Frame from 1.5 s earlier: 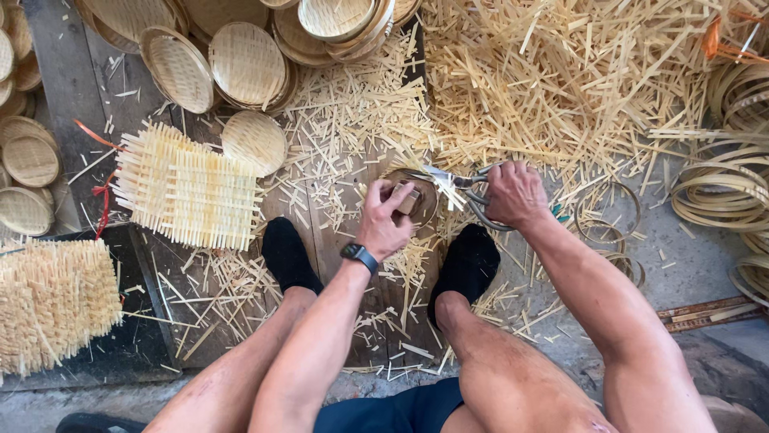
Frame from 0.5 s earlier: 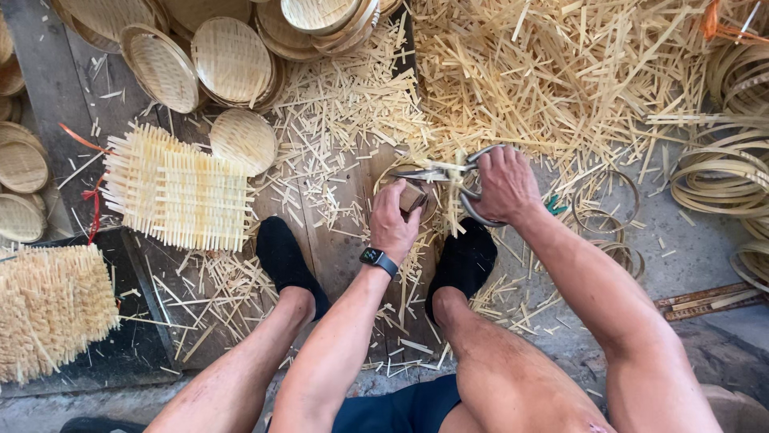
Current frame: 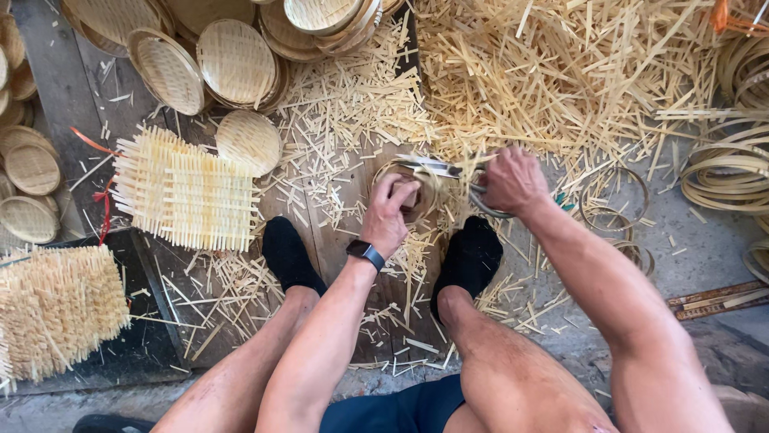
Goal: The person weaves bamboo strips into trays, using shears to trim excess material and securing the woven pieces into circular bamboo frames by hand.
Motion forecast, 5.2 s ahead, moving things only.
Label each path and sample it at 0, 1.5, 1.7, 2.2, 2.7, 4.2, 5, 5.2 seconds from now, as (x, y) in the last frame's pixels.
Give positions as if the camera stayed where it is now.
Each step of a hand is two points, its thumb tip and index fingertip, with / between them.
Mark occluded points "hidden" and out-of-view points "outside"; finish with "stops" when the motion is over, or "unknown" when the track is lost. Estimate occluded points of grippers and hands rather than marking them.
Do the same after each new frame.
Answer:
metal shears: (466, 174) (528, 151) stops
round wooden mold with block handle: (406, 192) (414, 207) (414, 207) (414, 198) (408, 215) (434, 200) (390, 189) (390, 188)
small round woven bamboo tray: (405, 189) (408, 202) (417, 208) (411, 202) (406, 215) hidden hidden hidden
square woven bamboo mat: (208, 202) (208, 202) (208, 202) (208, 202) (208, 202) (208, 202) (198, 186) (196, 187)
left hand: (396, 211)/(417, 184) (391, 187)/(383, 177) (397, 199)/(391, 186) (380, 186)/(374, 189) (389, 221)/(391, 216) (280, 93)/(314, 107) (266, 222)/(205, 196) (248, 214)/(217, 194)
right hand: (480, 183)/(503, 170) (451, 195)/(455, 186) (437, 195)/(441, 193) (441, 207)/(445, 205) (434, 215)/(438, 220) (454, 198)/(436, 191) (417, 202)/(416, 211) (421, 203)/(418, 212)

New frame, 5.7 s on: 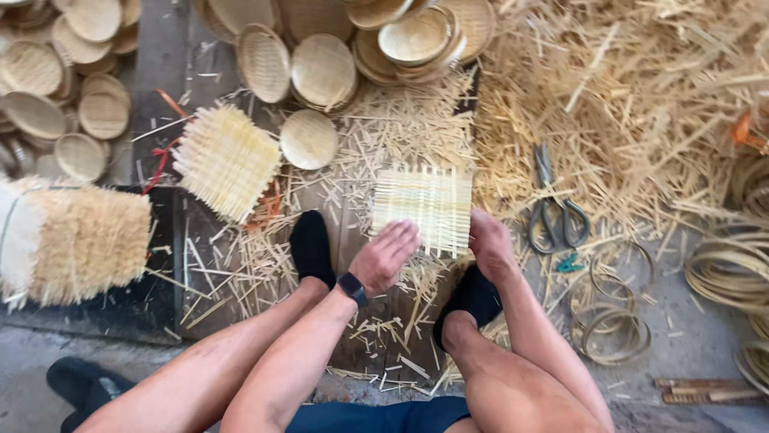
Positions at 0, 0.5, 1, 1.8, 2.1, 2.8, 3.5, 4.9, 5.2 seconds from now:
thin bamboo hoop: hidden hidden hidden (556, 256) (520, 314) (423, 178) (423, 221) (442, 212) (444, 199)
left hand: (398, 250)/(423, 234) (394, 220)/(391, 211) (399, 215)/(392, 199) (530, 225)/(543, 218) (478, 201)/(502, 230) (349, 152)/(376, 173) (394, 168)/(396, 187) (416, 202)/(409, 194) (414, 190)/(409, 183)
right hand: (472, 217)/(458, 216) (454, 227)/(457, 222) (562, 238)/(570, 235) (569, 237)/(594, 220) (513, 262)/(510, 250) (524, 173)/(479, 181) (468, 195)/(459, 213) (474, 212)/(477, 207) (481, 207)/(483, 203)

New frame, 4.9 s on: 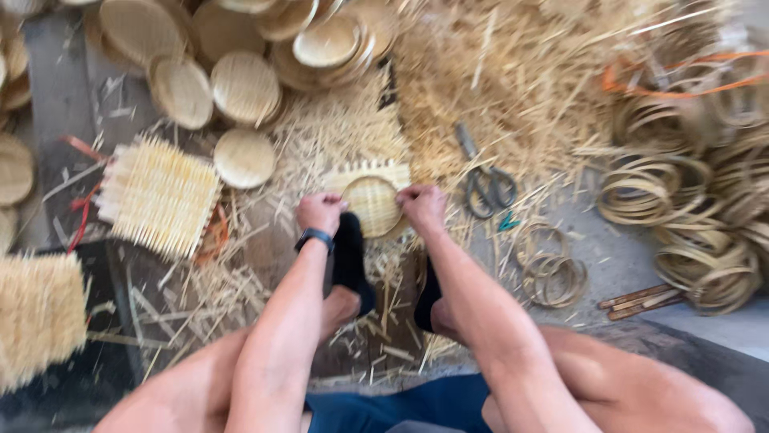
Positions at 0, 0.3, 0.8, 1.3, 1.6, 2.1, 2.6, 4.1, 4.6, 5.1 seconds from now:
metal shears: (481, 174) (481, 174) (481, 174) (481, 174) (481, 174) (481, 174) (481, 174) (420, 199) (421, 194) (412, 189)
square woven bamboo mat: (371, 200) (371, 200) (389, 188) (390, 193) (387, 201) (378, 201) (368, 205) (368, 190) (375, 190) (375, 186)
left hand: (345, 205)/(337, 199) (341, 194)/(334, 188) (373, 171)/(373, 159) (381, 163)/(377, 163) (382, 159)/(375, 164) (381, 185)/(378, 167) (353, 237)/(350, 229) (368, 212)/(352, 186) (383, 215)/(370, 190) (376, 216)/(380, 195)
right hand: (400, 199)/(401, 194) (404, 193)/(405, 189) (382, 206)/(382, 230) (374, 222)/(370, 235) (394, 178)/(399, 181) (424, 157)/(424, 157) (477, 206)/(483, 204) (435, 203)/(442, 200) (434, 201)/(450, 192) (421, 204)/(440, 187)

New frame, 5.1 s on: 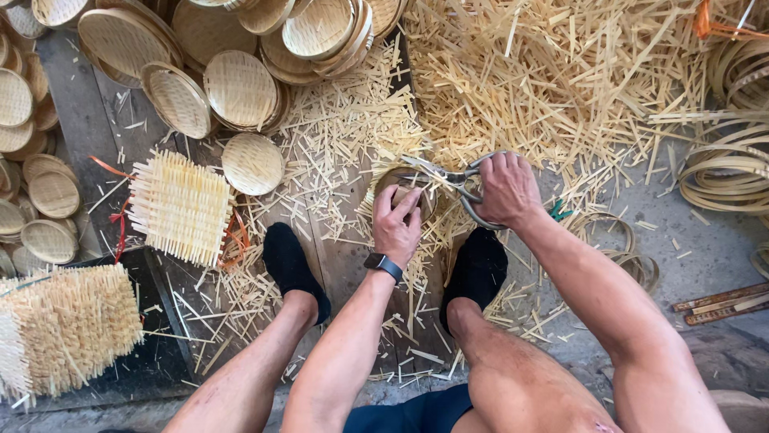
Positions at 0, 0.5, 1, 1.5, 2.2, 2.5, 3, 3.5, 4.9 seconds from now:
metal shears: (457, 180) (470, 181) (471, 185) (465, 185) (478, 177) (527, 157) (539, 160) stops
round wooden mold with block handle: (402, 195) (401, 200) (402, 204) (405, 206) (408, 205) (418, 211) (424, 222) (424, 222) (427, 207)
square woven bamboo mat: (400, 194) (400, 195) (402, 199) (406, 202) (408, 201) (419, 208) (427, 219) (425, 219) (415, 197)
left hand: (417, 212)/(418, 190) (411, 220)/(408, 187) (411, 217)/(396, 189) (401, 222)/(416, 198) (404, 220)/(420, 208) (428, 227)/(410, 201) (408, 202)/(401, 193) (399, 210)/(393, 205) (402, 198)/(410, 184)
right hand: (471, 193)/(495, 171) (497, 187)/(508, 178) (489, 190)/(510, 182) (477, 198)/(503, 179) (505, 181)/(520, 185) (530, 190)/(560, 159) (445, 203)/(450, 198) (450, 210)/(468, 200) (426, 200)/(431, 205)

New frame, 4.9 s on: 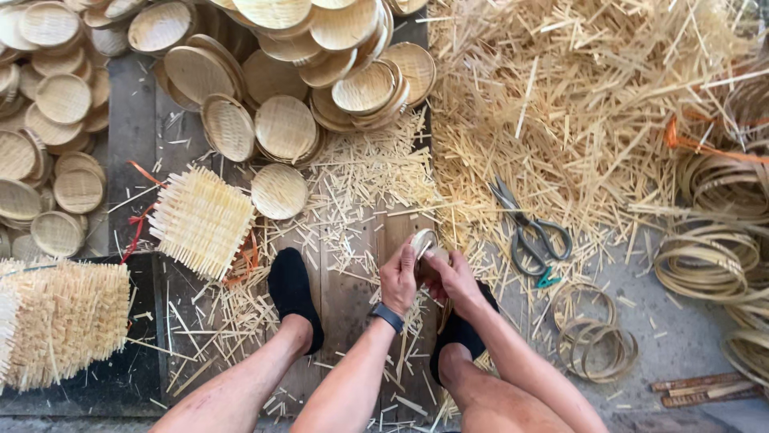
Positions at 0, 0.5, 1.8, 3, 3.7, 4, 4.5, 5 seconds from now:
round wooden mold with block handle: (430, 260) (462, 268) (398, 257) hidden hidden hidden hidden hidden
square woven bamboo mat: (421, 249) (345, 160) hidden hidden hidden hidden hidden hidden
square woven bamboo mat: (203, 223) (203, 223) (210, 202) (388, 252) (398, 260) stops
thin bamboo hoop: hidden hidden hidden (591, 323) (625, 297) (585, 317) (472, 361) (390, 281)
left hand: (410, 248)/(417, 237) (316, 147)/(329, 152) (238, 240)/(235, 224) (368, 261)/(356, 245) (377, 211)/(358, 198) (471, 217)/(477, 226) (412, 235)/(422, 296) (363, 232)/(372, 245)
right hand: (430, 253)/(433, 260) (481, 257)/(473, 268) (443, 251)/(437, 253) (560, 291)/(567, 287) (622, 273)/(614, 270) (575, 278)/(565, 269) (449, 317)/(444, 304) (437, 234)/(422, 252)

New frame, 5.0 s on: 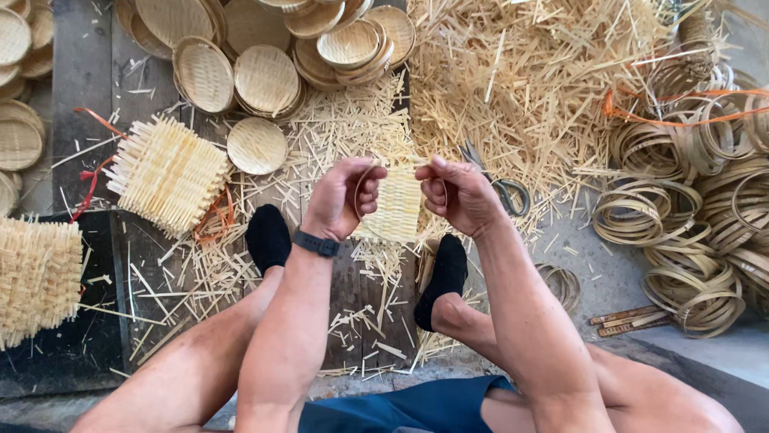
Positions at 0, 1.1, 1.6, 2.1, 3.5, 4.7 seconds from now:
square woven bamboo mat: (384, 202) (384, 202) (384, 202) (384, 202) (380, 203) (401, 172)
thin bamboo hoop: (400, 198) (377, 211) (375, 211) (375, 214) (380, 210) hidden
left hand: (366, 158)/(374, 171) (349, 211)/(344, 205) (348, 211)/(343, 205) (348, 213)/(344, 204) (384, 180)/(378, 186) (397, 206)/(396, 179)
right hand: (439, 157)/(423, 176) (406, 206)/(409, 201) (403, 203)/(406, 199) (403, 208)/(404, 207) (398, 191)/(403, 199) (498, 216)/(511, 201)

